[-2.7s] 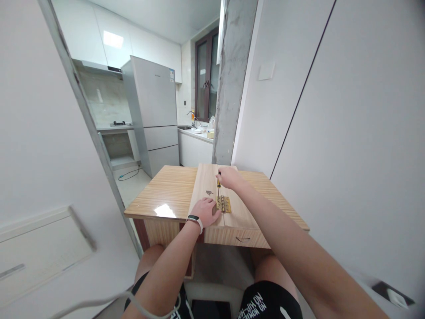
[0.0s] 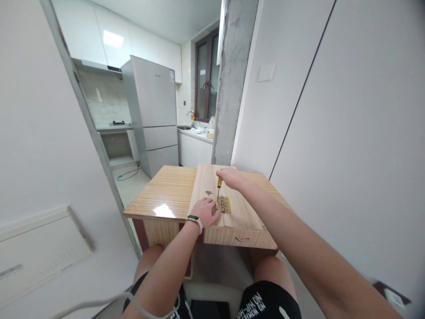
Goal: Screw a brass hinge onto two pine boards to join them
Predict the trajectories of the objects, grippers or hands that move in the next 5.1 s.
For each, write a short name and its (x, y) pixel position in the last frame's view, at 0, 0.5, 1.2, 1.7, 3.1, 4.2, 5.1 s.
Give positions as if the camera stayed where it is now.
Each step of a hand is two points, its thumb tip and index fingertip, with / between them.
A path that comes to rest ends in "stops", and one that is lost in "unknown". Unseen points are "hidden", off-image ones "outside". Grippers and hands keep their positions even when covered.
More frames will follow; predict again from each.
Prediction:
yellow-handled screwdriver: (219, 184) (220, 185) (220, 185) (219, 185) (259, 201) stops
small metal screw: hidden hidden hidden hidden (212, 193) (230, 199) (230, 201)
left hand: (221, 211)/(217, 208) (221, 211)/(217, 208) (221, 211)/(217, 207) (220, 211)/(217, 208) (207, 195)/(212, 193) (229, 199)/(231, 199) (228, 201)/(230, 201)
right hand: (222, 178)/(220, 179) (220, 179)/(221, 178) (221, 179)/(219, 181) (219, 180)/(219, 178) (261, 194)/(259, 191) (262, 198)/(260, 195) (259, 197)/(257, 193)

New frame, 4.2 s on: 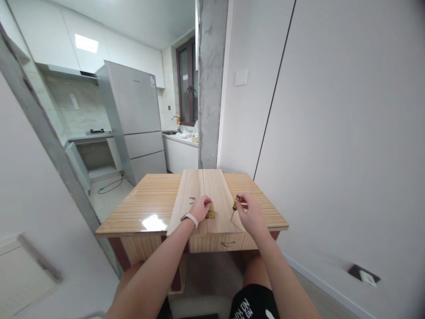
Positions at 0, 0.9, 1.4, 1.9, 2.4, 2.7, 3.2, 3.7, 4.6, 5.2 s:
yellow-handled screwdriver: (235, 206) (233, 205) (216, 190) (213, 189) (211, 187) (210, 187) (210, 187) (210, 190) stops
left hand: (209, 204)/(212, 204) (210, 206)/(211, 206) (209, 206)/(210, 205) (209, 206)/(210, 206) (208, 206)/(209, 207) (205, 204)/(206, 205) (208, 222)/(203, 207) stops
right hand: (237, 201)/(235, 198) (234, 200)/(233, 196) (218, 185)/(218, 182) (215, 185)/(214, 181) (213, 183)/(210, 180) (213, 182)/(209, 179) (212, 182)/(206, 179) (208, 182)/(210, 182) stops

